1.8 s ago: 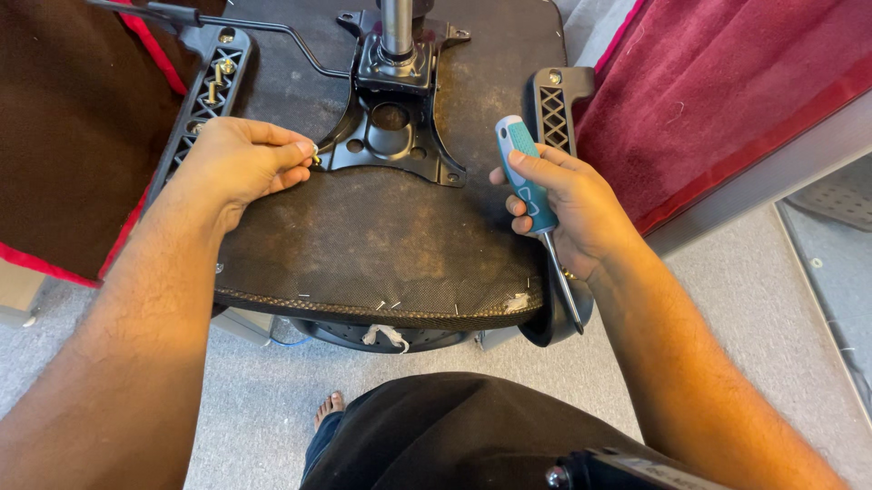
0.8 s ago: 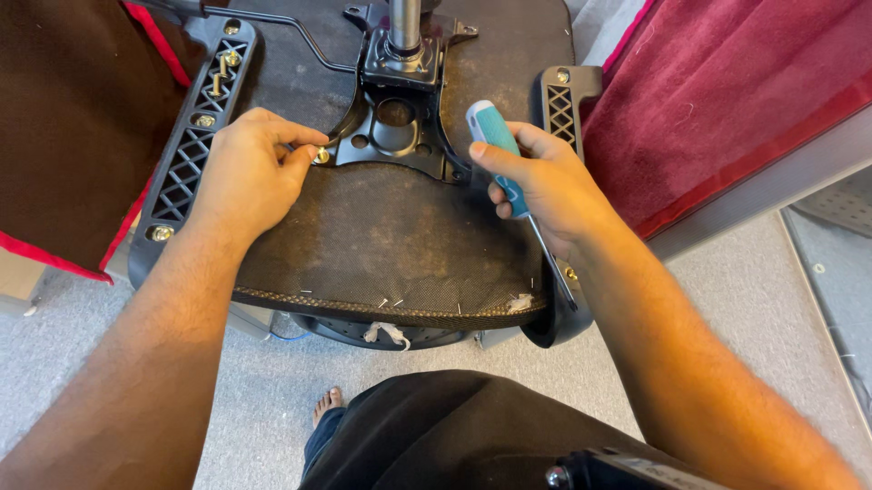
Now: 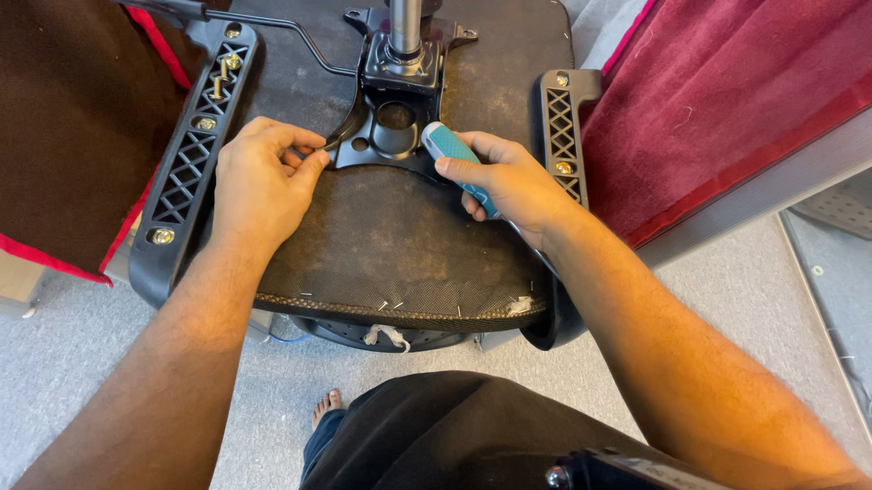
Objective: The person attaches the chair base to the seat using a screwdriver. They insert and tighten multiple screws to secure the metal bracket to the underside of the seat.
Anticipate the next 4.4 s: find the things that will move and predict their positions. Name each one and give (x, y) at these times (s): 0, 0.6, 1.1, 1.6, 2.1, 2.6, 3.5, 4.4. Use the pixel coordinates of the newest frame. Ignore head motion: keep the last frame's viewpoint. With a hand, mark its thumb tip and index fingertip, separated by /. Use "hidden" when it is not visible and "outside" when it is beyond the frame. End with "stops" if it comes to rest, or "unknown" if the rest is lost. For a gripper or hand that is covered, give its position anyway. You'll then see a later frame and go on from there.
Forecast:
teal-handled screwdriver: (485, 200) (484, 202) (485, 201) (484, 201) (483, 201) (480, 205) (511, 194) (594, 180)
left hand: (324, 158)/(318, 140) (324, 160)/(311, 145) (324, 158)/(305, 152) (318, 161)/(298, 135) (282, 162)/(290, 124) (227, 97)/(207, 85) (315, 103)/(314, 93) outside
right hand: (440, 165)/(434, 146) (439, 165)/(431, 148) (439, 165)/(431, 150) (439, 165)/(431, 150) (437, 165)/(431, 150) (435, 169)/(429, 156) (473, 139)/(465, 132) (573, 119)/(555, 121)

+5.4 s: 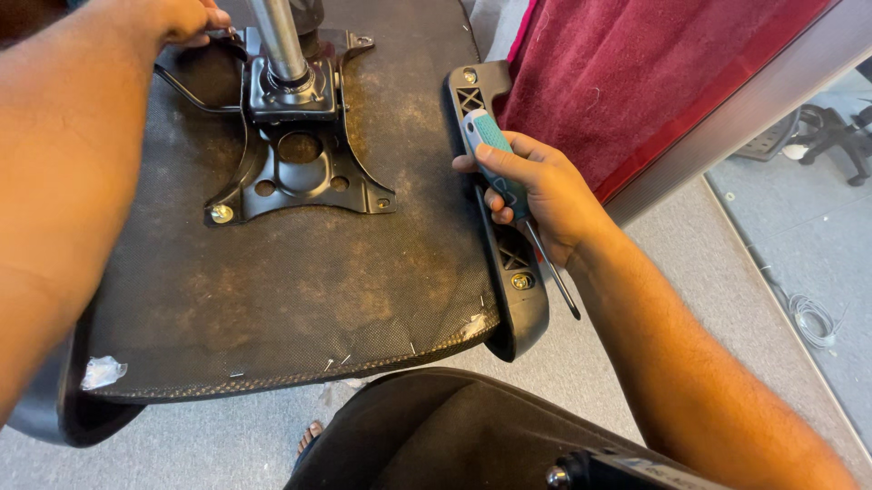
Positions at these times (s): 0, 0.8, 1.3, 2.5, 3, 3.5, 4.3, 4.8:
brass screw: (229, 31) (227, 30) hidden (242, 22) hidden hidden (259, 29) (264, 26)
left hand: (221, 22)/(211, 28) (225, 16)/(232, 11) (223, 16)/(227, 11) (221, 16)/(219, 10) (230, 15)/(225, 9) (231, 20)/(222, 14) (258, 23)/(241, 14) (261, 26)/(240, 13)
right hand: (483, 147)/(471, 143) (489, 140)/(478, 138) (487, 139)/(475, 135) (494, 144)/(483, 140) (493, 145)/(482, 143) (495, 147)/(484, 143) (498, 152)/(487, 149) (498, 155)/(487, 153)

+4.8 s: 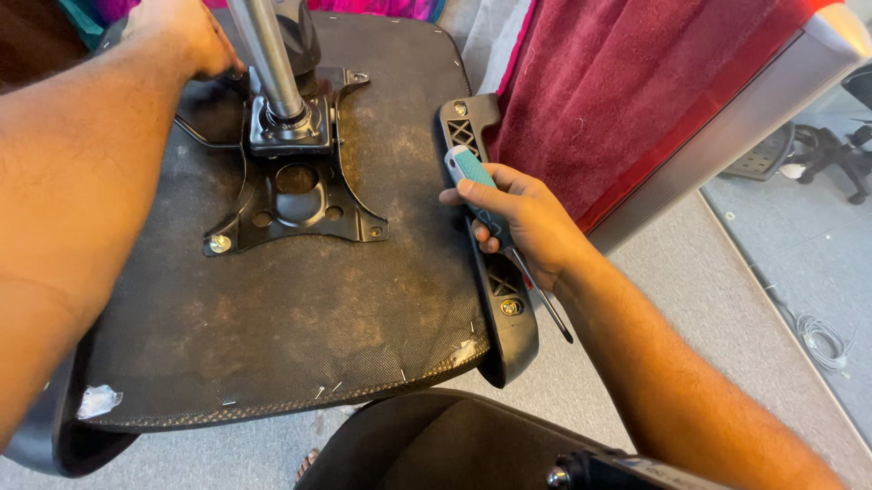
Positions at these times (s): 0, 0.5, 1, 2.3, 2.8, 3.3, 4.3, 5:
teal-handled screwdriver: (497, 231) (499, 223) (491, 221) (490, 208) (488, 209) (491, 209) (466, 234) (458, 231)
brass screw: (243, 67) (248, 64) hidden hidden hidden hidden (226, 80) (226, 80)
brass screw: hidden hidden hidden (61, 158) (61, 158) (61, 158) (61, 158) (92, 173)
left hand: (240, 67)/(220, 56) (247, 58)/(230, 42) (246, 74)/(247, 58) outside outside outside (139, 136)/(139, 132) (159, 179)/(141, 180)
right hand: (465, 183)/(457, 181) (459, 196)/(456, 178) (452, 200)/(452, 184) (453, 198)/(454, 177) (451, 200)/(453, 176) (457, 198)/(458, 175) (440, 202)/(441, 173) (433, 197)/(436, 168)

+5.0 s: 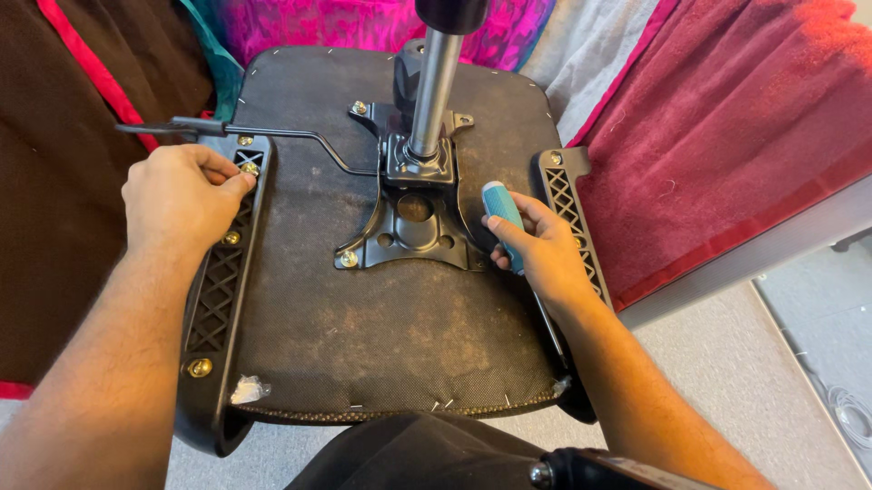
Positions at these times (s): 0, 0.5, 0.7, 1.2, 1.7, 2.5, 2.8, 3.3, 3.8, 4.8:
teal-handled screwdriver: (515, 253) (512, 251) (512, 254) (509, 245) (498, 266) (505, 262) stops
brass screw: (241, 176) (241, 168) (244, 157) (400, 202) (460, 202) (482, 121) (474, 119) (484, 112) (488, 125) (483, 125)
left hand: (248, 180)/(231, 180) (246, 170)/(232, 170) (237, 149)/(227, 148) (397, 200)/(387, 201) (465, 188)/(468, 194) (478, 245)/(477, 234) (479, 250)/(478, 240) (483, 257)/(482, 250) (482, 258)/(479, 253) (483, 261)/(480, 257)
right hand: (492, 220)/(493, 193) (488, 220)/(491, 194) (487, 220)/(491, 195) (493, 218)/(509, 179) (469, 201)/(466, 186) (494, 117)/(492, 115) (489, 115)/(495, 109) (496, 106)/(495, 102) (499, 115)/(499, 114) (488, 117)/(493, 108)

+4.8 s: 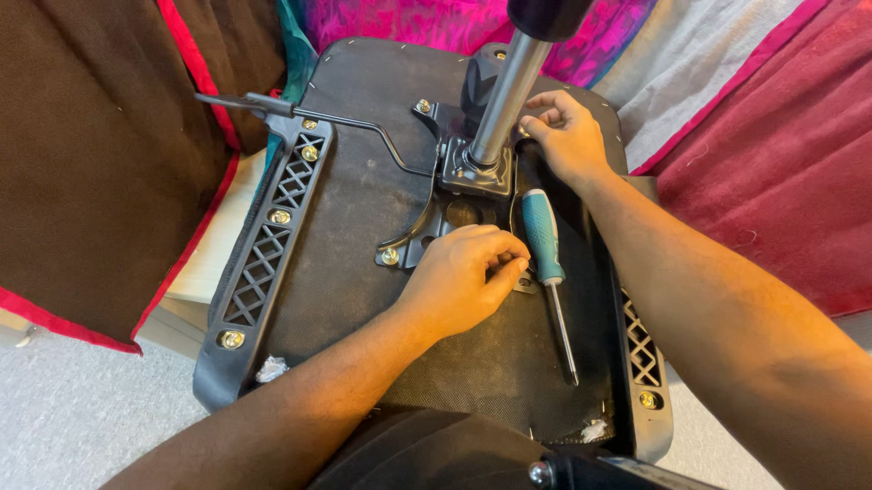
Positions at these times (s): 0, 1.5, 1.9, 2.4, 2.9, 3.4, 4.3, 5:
brass screw: (525, 129) hidden hidden hidden (495, 116) hidden hidden hidden
left hand: (523, 267)/(520, 262) (516, 263)/(516, 257) (515, 251)/(514, 246) (518, 257)/(514, 251) (517, 261)/(512, 257) (513, 261)/(509, 255) (501, 244)/(500, 237) (509, 245)/(504, 240)
right hand: (524, 121)/(529, 112) (521, 128)/(539, 130) (526, 119)/(549, 121) (507, 109)/(522, 105) (493, 105)/(500, 95) (496, 115)/(510, 115) (496, 113)/(514, 118) (496, 103)/(515, 109)

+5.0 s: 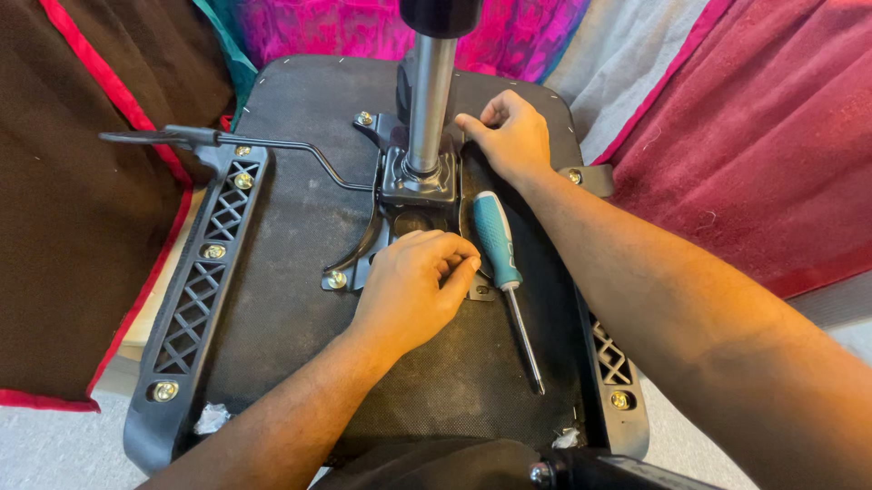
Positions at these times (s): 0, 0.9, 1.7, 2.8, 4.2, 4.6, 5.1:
left hand: (475, 264)/(470, 259) (474, 258)/(468, 254) (472, 255)/(469, 252) (472, 254)/(467, 252) (474, 254)/(469, 252) (468, 250)/(462, 248) (314, 59)/(301, 59)
right hand: (467, 119)/(487, 124) (460, 115)/(485, 116) (462, 119)/(483, 124) (462, 115)/(472, 112) (456, 112)/(474, 108) (450, 110)/(464, 107) (438, 105)/(458, 108)

